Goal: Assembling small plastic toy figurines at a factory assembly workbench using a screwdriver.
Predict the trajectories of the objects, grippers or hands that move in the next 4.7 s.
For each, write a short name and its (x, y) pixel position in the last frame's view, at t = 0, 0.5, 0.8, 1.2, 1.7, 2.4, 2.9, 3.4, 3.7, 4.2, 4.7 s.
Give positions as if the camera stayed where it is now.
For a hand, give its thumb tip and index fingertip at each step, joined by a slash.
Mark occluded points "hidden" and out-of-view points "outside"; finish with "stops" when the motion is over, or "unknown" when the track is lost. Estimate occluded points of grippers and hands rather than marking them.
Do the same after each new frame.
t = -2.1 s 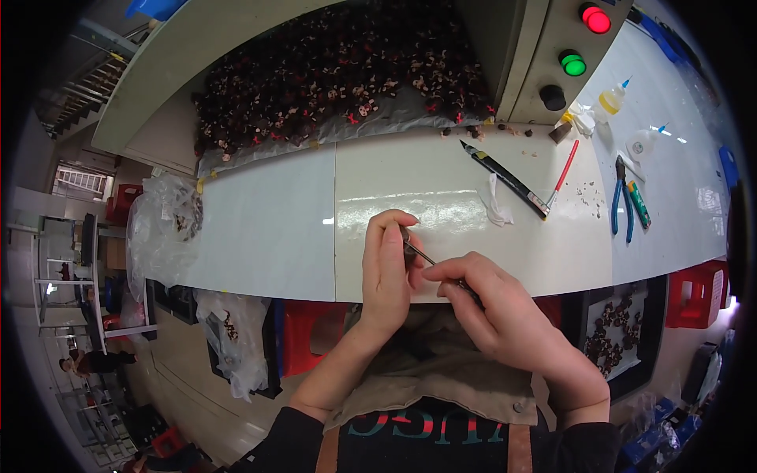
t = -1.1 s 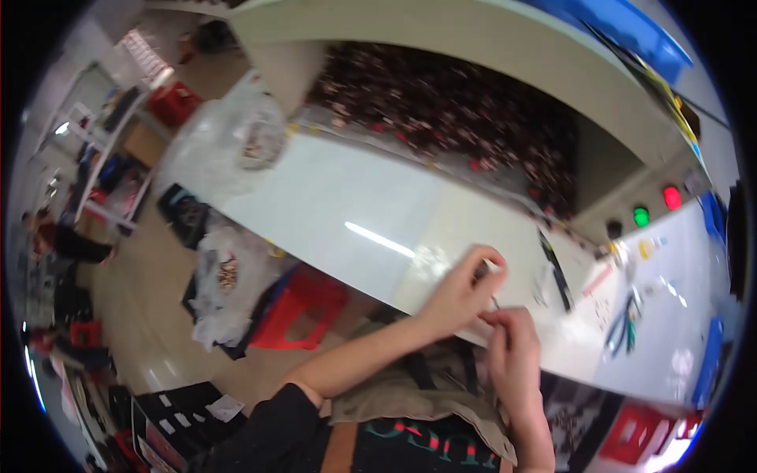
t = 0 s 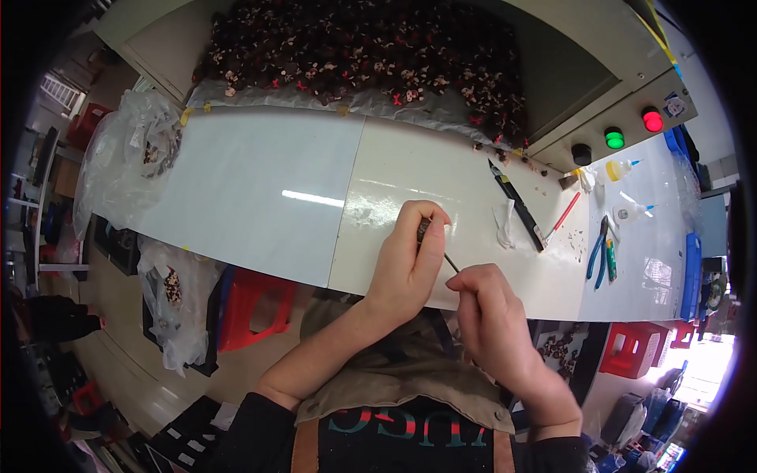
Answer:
small brown toy figurine: (423, 232) (395, 228) hidden hidden hidden hidden (413, 214) (405, 209) (400, 210) (400, 214) (409, 222)
thin screwdriver: (458, 272) (431, 264) (391, 352) (371, 370) (396, 326) (474, 245) (447, 243) (472, 246) (457, 240) (452, 242) (452, 252)
left hand: (435, 228)/(442, 222) (407, 224)/(408, 213) (376, 279)/(380, 266) (368, 287)/(367, 281) (358, 290)/(358, 279) (419, 204)/(437, 196) (409, 187)/(434, 183) (402, 181)/(427, 180) (398, 184)/(422, 181) (397, 186)/(424, 184) (403, 193)/(427, 196)
right hand: (468, 294)/(459, 284) (442, 286)/(439, 273) (405, 380)/(398, 365) (376, 387)/(361, 372) (417, 339)/(417, 346) (499, 272)/(485, 269) (467, 280)/(452, 266) (493, 283)/(486, 273) (476, 284)/(470, 272) (474, 295)/(464, 275) (466, 307)/(454, 289)

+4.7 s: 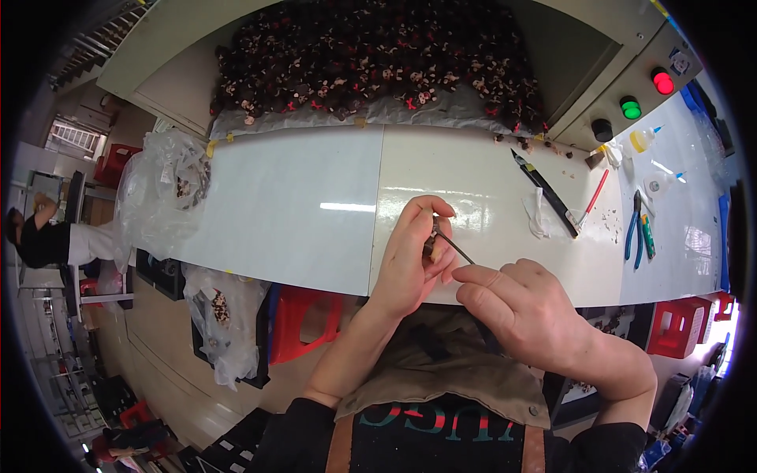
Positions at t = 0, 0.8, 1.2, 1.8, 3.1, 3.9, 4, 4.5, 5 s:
small brown toy figurine: (432, 238) hidden hidden hidden hidden hidden hidden (373, 267) (373, 271)
thin screwdriver: (471, 263) (463, 309) (459, 332) (468, 338) (444, 354) (455, 331) (446, 338) (402, 310) (397, 334)
left hand: (425, 213)/(447, 212) (408, 269)/(426, 264) (407, 306)/(424, 300) (410, 317)/(423, 307) (423, 308)/(428, 298) (415, 302)/(422, 292) (412, 296)/(421, 285) (377, 272)/(380, 264) (385, 306)/(389, 294)
right hand: (487, 311)/(474, 296) (486, 338)/(479, 337) (481, 352)/(479, 352) (485, 363)/(482, 362) (450, 374)/(432, 376) (477, 351)/(475, 357) (459, 366)/(448, 371) (423, 339)/(406, 340) (429, 356)/(419, 358)

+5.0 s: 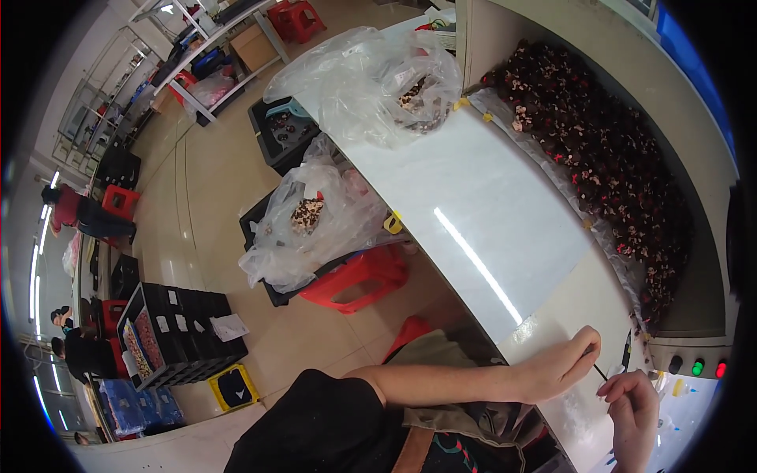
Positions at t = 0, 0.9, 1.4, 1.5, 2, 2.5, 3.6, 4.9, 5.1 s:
small brown toy figurine: (593, 331) (594, 337) (590, 341) (589, 345) (562, 362) (609, 341) (611, 337) (618, 342) (619, 338)
thin screwdriver: (606, 378) (586, 379) (605, 373) (609, 373) (583, 388) (619, 367) (624, 361) (649, 353) (647, 349)
left hand: (592, 358)/(591, 352) (598, 342)/(600, 341) (596, 349)/(593, 346) (595, 352)/(594, 349) (567, 367)/(569, 368) (620, 322)/(622, 329) (619, 320)/(625, 330) (625, 328)/(628, 339) (624, 325)/(631, 333)
right hand: (617, 398)/(611, 397) (572, 398)/(572, 386) (612, 398)/(606, 398) (620, 397)/(614, 397) (596, 408)/(585, 411) (613, 386)/(619, 368) (619, 385)/(626, 371) (657, 358)/(650, 356) (655, 355)/(648, 350)

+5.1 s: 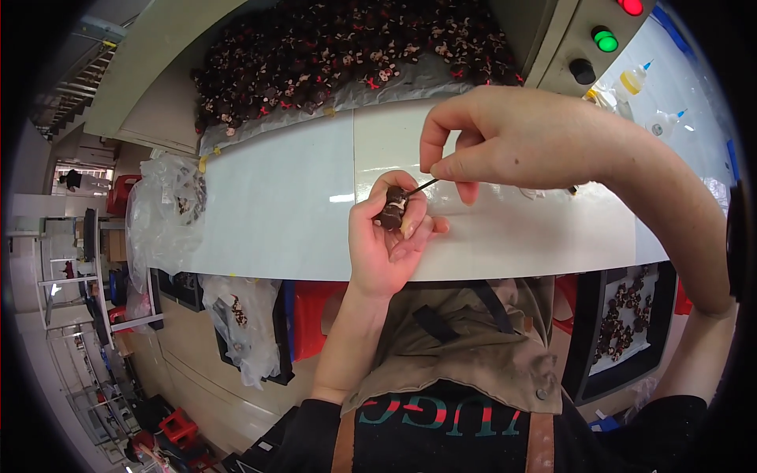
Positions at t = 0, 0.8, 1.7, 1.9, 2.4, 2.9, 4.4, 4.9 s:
small brown toy figurine: (393, 209) (405, 202) (354, 260) (380, 285) (434, 337) (416, 299) (410, 225) (424, 228)
thin screwdriver: (436, 179) (458, 218) (392, 306) (431, 320) (482, 324) (434, 297) (450, 211) (464, 203)
left hand: (383, 190)/(409, 182) (392, 184)/(416, 164) (358, 265)/(370, 255) (347, 293)/(367, 291) (453, 356)/(428, 320) (416, 304)/(412, 282) (425, 215)/(417, 208) (440, 230)/(430, 204)
right hand: (458, 172)/(457, 169) (474, 237)/(466, 222) (404, 319)/(388, 296) (439, 336)/(428, 312) (493, 325)/(486, 318) (444, 297)/(438, 288) (456, 201)/(470, 183) (469, 191)/(484, 172)

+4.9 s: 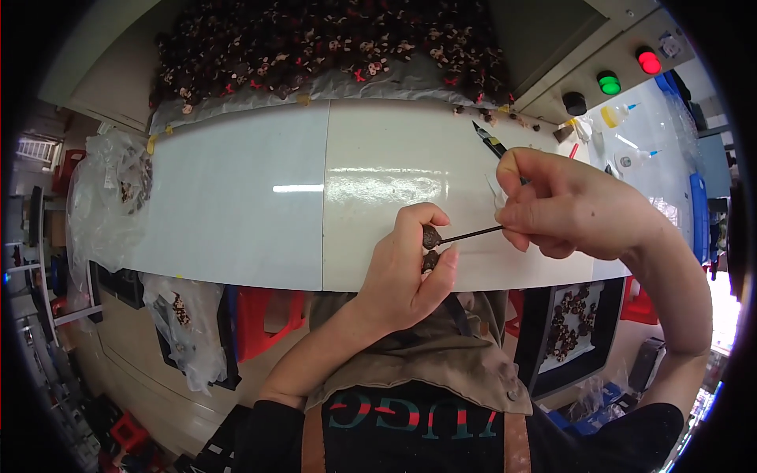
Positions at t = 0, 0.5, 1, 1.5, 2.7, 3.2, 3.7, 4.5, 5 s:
small brown toy figurine: (431, 247) (401, 227) (416, 238) (413, 251) (416, 245) (392, 257) (387, 258) (379, 258) (366, 260)
thin screwdriver: (494, 229) (517, 248) (480, 261) (475, 267) hidden (437, 265) (436, 257) (439, 267) (427, 260)
left hand: (448, 250)/(439, 221) (414, 229)/(411, 197) (464, 260)/(426, 204) (449, 260)/(425, 220) (445, 243)/(414, 236) (407, 251)/(389, 246) (414, 258)/(385, 241) (396, 260)/(373, 250) (381, 261)/(361, 253)
right hand: (504, 218)/(518, 199) (546, 254)/(534, 231) (500, 279)/(491, 264) (489, 276)/(479, 263) (465, 284)/(448, 262) (445, 276)/(437, 259) (446, 261)/(427, 249) (418, 269)/(412, 257) (407, 269)/(407, 266)

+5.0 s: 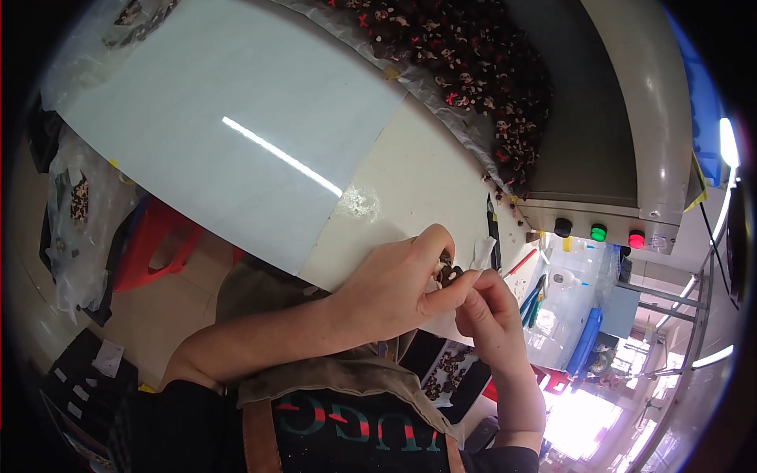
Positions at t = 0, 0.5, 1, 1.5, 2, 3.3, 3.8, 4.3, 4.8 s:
small brown toy figurine: (447, 271) (476, 257) (483, 256) (480, 260) (476, 266) (495, 269) (491, 389) (501, 385) (491, 397)
thin screwdriver: (499, 295) (501, 285) (508, 279) (505, 282) (494, 284) (506, 292) (517, 328) (528, 371) (535, 417)
left hand: (471, 280)/(440, 260) (453, 222)/(483, 243) (468, 224)/(491, 246) (465, 234)/(481, 246) (459, 242)/(480, 246) (494, 293)/(501, 239) (529, 395)/(505, 378) (522, 391)/(488, 378) (503, 402)/(477, 390)
right hand: (464, 294)/(457, 290) (493, 290)/(493, 272) (509, 285)/(507, 270) (506, 288)/(505, 274) (491, 285)/(488, 270) (490, 286)/(497, 273) (524, 413)/(527, 393) (534, 424)/(536, 406) (534, 426)/(528, 413)

